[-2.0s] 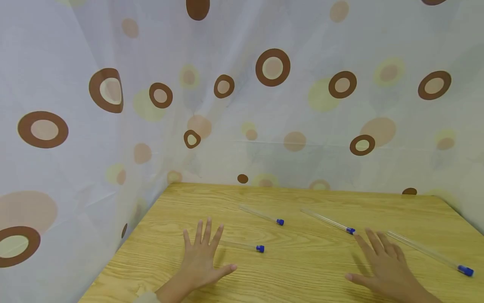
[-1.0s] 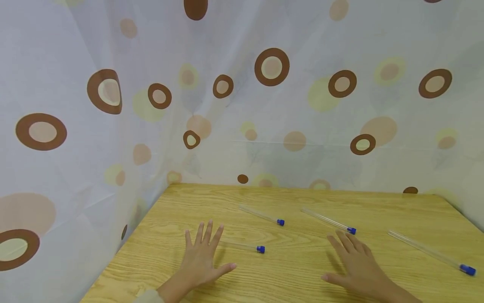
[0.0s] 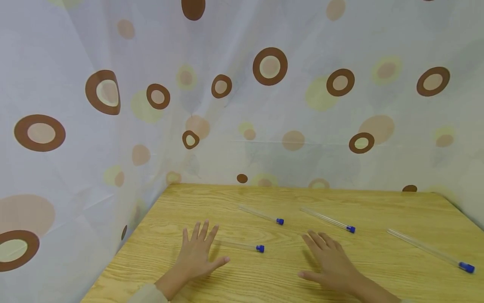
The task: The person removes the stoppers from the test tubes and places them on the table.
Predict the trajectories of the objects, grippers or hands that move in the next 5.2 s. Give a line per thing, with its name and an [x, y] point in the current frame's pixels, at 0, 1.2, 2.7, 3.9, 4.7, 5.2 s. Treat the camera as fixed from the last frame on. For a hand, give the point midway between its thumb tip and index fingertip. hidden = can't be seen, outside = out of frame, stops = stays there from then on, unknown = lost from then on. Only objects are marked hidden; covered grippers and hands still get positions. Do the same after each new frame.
left hand: [230, 237] [228, 238] [225, 239] [221, 240] [222, 242] [229, 244]
right hand: [302, 248] [277, 248] [266, 249] [267, 248] [268, 246] [271, 245]

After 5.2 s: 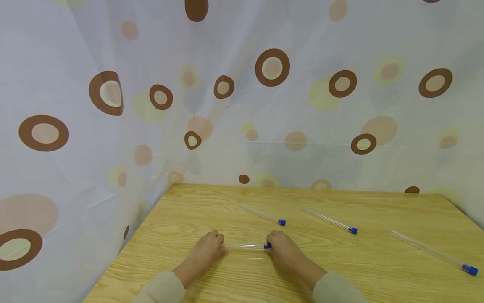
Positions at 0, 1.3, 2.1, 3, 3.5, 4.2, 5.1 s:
clear glass test tube: [244, 246] [251, 249] [259, 251] [275, 250] [279, 248] [285, 247] [286, 247]
blue stopper: [268, 246] [276, 250] [284, 254] [300, 251] [305, 248] [310, 248] [311, 249]
left hand: [231, 245] [239, 244] [246, 246] [260, 246] [263, 244] [268, 242] [270, 242]
right hand: [273, 246] [279, 250] [286, 253] [302, 252] [306, 249] [311, 248] [312, 248]

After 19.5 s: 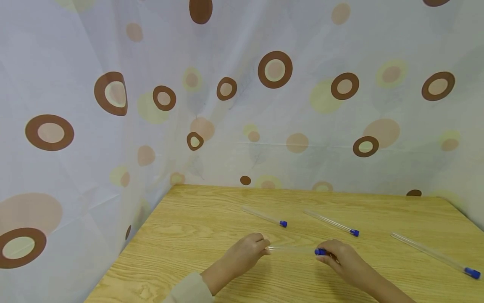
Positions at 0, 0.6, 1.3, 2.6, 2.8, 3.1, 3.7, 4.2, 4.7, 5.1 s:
clear glass test tube: [291, 250] [291, 251] [290, 251] [281, 251] [279, 251] [277, 252] [273, 251] [268, 251] [266, 251] [265, 250]
blue stopper: [320, 252] [320, 253] [321, 252] [334, 255] [337, 256] [340, 258] [348, 260] [353, 261] [356, 263] [357, 266]
left hand: [275, 246] [273, 247] [273, 247] [263, 245] [262, 246] [261, 247] [257, 246] [254, 245] stops
right hand: [319, 252] [317, 253] [319, 252] [332, 254] [334, 255] [337, 257] [346, 258] [352, 259] [353, 261] [355, 262]

